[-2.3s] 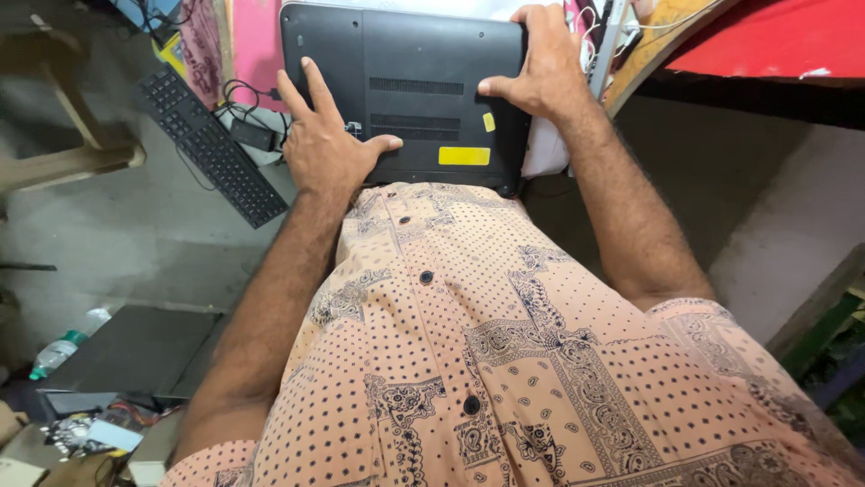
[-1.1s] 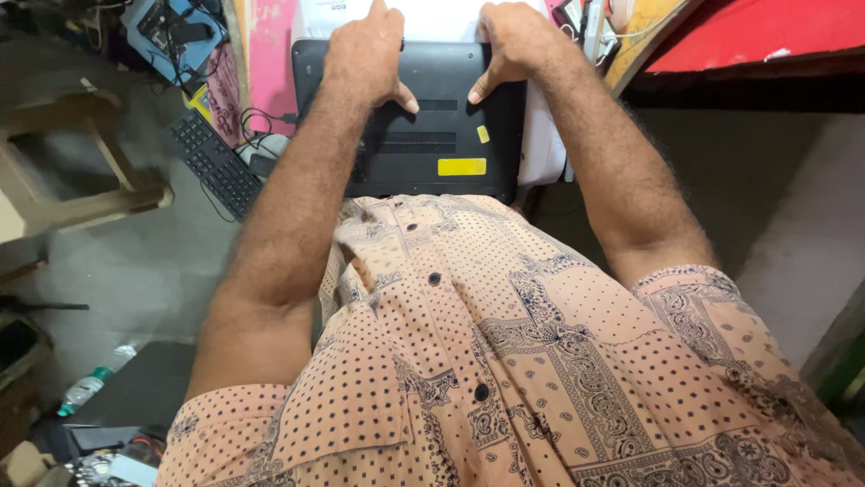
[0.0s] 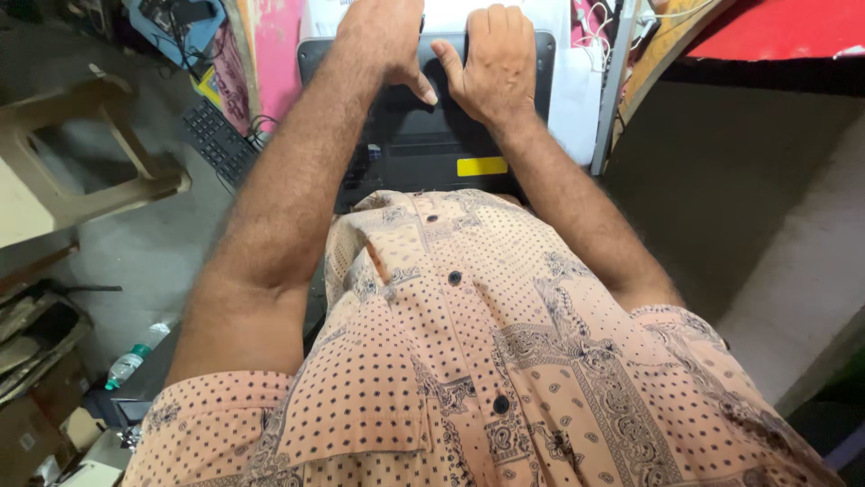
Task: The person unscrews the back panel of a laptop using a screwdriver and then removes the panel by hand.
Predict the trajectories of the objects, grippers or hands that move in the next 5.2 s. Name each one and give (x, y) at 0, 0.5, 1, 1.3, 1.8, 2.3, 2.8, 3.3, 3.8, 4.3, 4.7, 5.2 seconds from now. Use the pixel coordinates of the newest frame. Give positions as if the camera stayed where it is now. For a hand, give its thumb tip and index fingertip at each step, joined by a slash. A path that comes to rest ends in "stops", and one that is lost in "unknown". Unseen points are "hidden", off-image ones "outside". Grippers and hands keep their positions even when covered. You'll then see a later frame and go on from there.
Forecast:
black laptop: (424, 119) (433, 123) (441, 127) (450, 117) (436, 102) (443, 111) (436, 101) (437, 112) (445, 120) (438, 116) stops

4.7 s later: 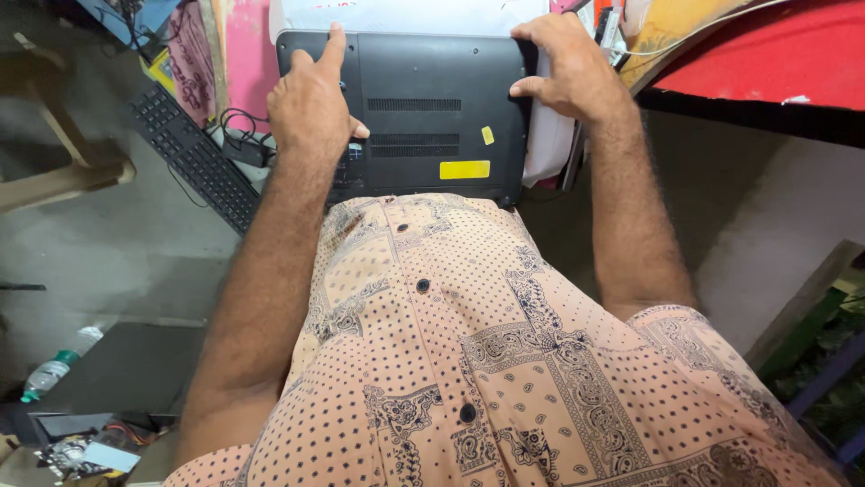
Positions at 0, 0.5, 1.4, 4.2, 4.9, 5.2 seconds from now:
black laptop: (408, 118) (410, 116) (411, 109) (416, 113) (416, 91) (415, 99)
left hand: (365, 134)/(336, 25) (367, 134)/(335, 22) (367, 124)/(337, 11) (368, 136)/(340, 25) (394, 168)/(306, 106) (397, 168)/(286, 100)
right hand: (514, 95)/(520, 33) (490, 98)/(511, 34) (507, 39)/(511, 21) (573, 26)/(575, 52) (503, 151)/(540, 119) (490, 162)/(540, 113)

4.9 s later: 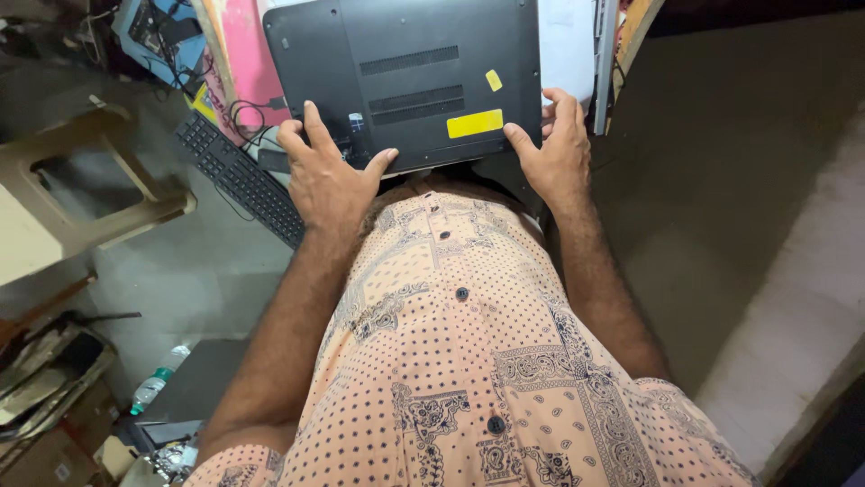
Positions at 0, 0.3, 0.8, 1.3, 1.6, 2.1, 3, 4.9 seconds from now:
black laptop: (409, 78) (409, 87) (410, 101) (415, 104) (413, 101) (416, 111) (415, 108) (429, 101)
left hand: (395, 159)/(303, 106) (398, 159)/(284, 102) (394, 158)/(276, 95) (400, 161)/(284, 98) (402, 158)/(283, 99) (405, 167)/(284, 107) (412, 183)/(301, 111) (362, 185)/(351, 186)
right hand: (509, 131)/(546, 93) (496, 144)/(545, 87) (499, 146)/(514, 119) (504, 129)/(521, 123) (513, 127)/(550, 92) (453, 68)/(474, 12) (433, 95)/(452, 10) outside

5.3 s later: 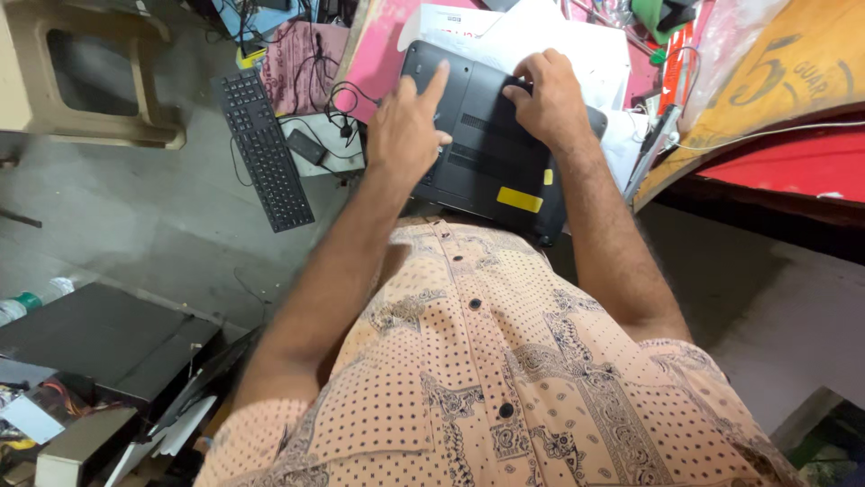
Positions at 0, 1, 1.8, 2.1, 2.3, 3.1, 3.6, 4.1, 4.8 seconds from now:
black laptop: (489, 142) (500, 144) (495, 150) (497, 154) (507, 146) (493, 151) (495, 120) (468, 109) (469, 123)
small metal screwdriver: hidden hidden hidden hidden hidden hidden (341, 195) (431, 200) (428, 188)
left hand: (448, 135)/(437, 64) (467, 138)/(468, 55) (462, 142)/(467, 60) (464, 145)/(469, 71) (465, 142)/(473, 72) (454, 140)/(455, 53) (381, 193)/(358, 196) (459, 185)/(447, 190) (458, 167)/(447, 161)
right hand: (510, 90)/(521, 75) (495, 56)/(524, 81) (484, 85)/(521, 89) (489, 84)/(518, 84) unknown

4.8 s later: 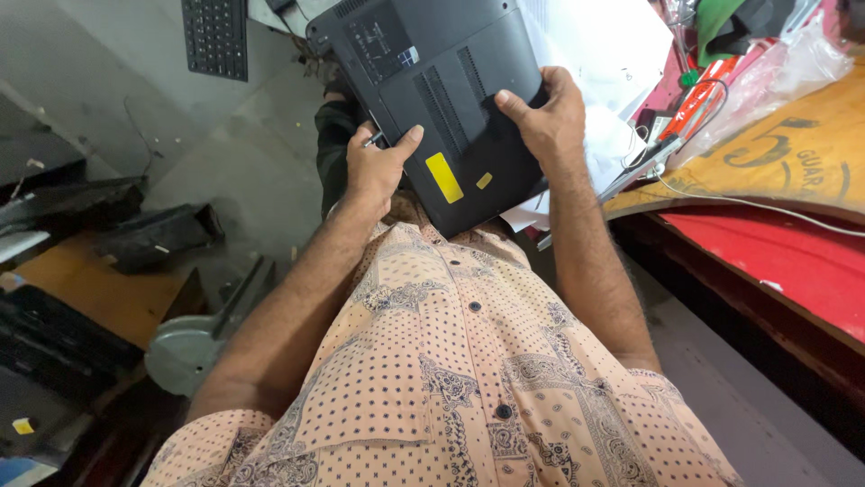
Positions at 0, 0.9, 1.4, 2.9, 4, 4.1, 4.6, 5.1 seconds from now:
black laptop: (446, 88) (450, 102) (465, 99) (456, 100) (442, 103) (444, 103) (453, 100) (464, 106)
small metal screwdriver: (374, 138) (379, 138) (380, 154) (384, 141) (376, 130) (377, 130) (380, 136) (403, 139)
left hand: (416, 130)/(407, 118) (429, 134)/(412, 121) (412, 135)/(412, 133) (428, 137)/(423, 129) (423, 127)/(414, 121) (424, 128)/(416, 123) (418, 138)/(412, 128) (434, 150)/(418, 122)
right hand: (498, 96)/(528, 79) (483, 92)/(520, 61) (419, 154)/(415, 97) (507, 80)/(547, 52) (489, 109)/(526, 65) (494, 102)/(527, 62) (434, 157)/(454, 86) (427, 155)/(449, 108)

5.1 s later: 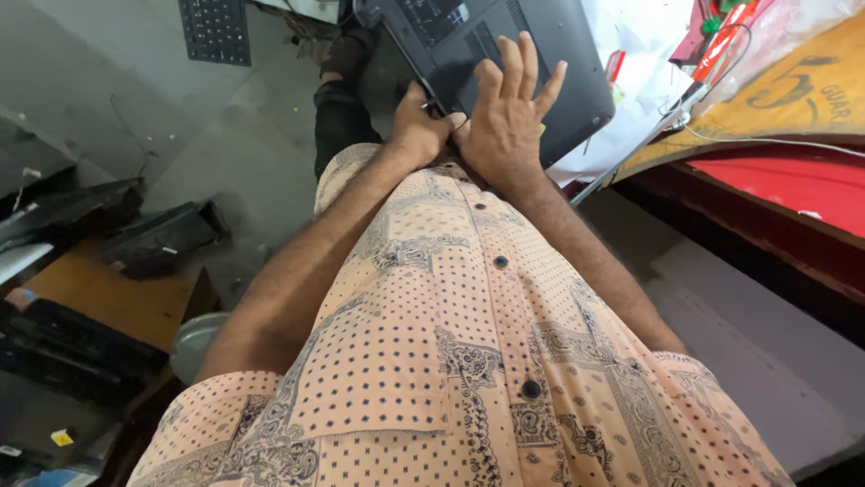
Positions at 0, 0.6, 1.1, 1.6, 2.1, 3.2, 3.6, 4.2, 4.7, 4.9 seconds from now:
black laptop: (493, 61) (488, 70) (490, 68) (478, 55) (460, 45) (466, 35) (465, 46) (469, 48) (467, 56) (474, 57)
small metal screwdriver: (427, 106) (419, 113) (423, 107) (405, 101) (412, 103) (405, 105) (405, 110) (403, 113) (396, 127) (390, 134)
left hand: (461, 114)/(441, 85) (452, 114)/(440, 91) (455, 114)/(447, 100) (450, 121)/(443, 92) (460, 124)/(456, 111) (454, 123)/(448, 109) (454, 128)/(450, 113) (451, 134)/(445, 124) (439, 143)/(427, 144) (426, 147)/(404, 139)
right hand: (457, 118)/(481, 62) (464, 117)/(483, 63) (513, 93)/(535, 41) (502, 172)/(532, 115) (487, 159)/(499, 101) (559, 101)/(600, 78) (533, 75)/(581, 51) (522, 58)/(578, 71) (565, 78)/(581, 67) (570, 81)/(584, 75)

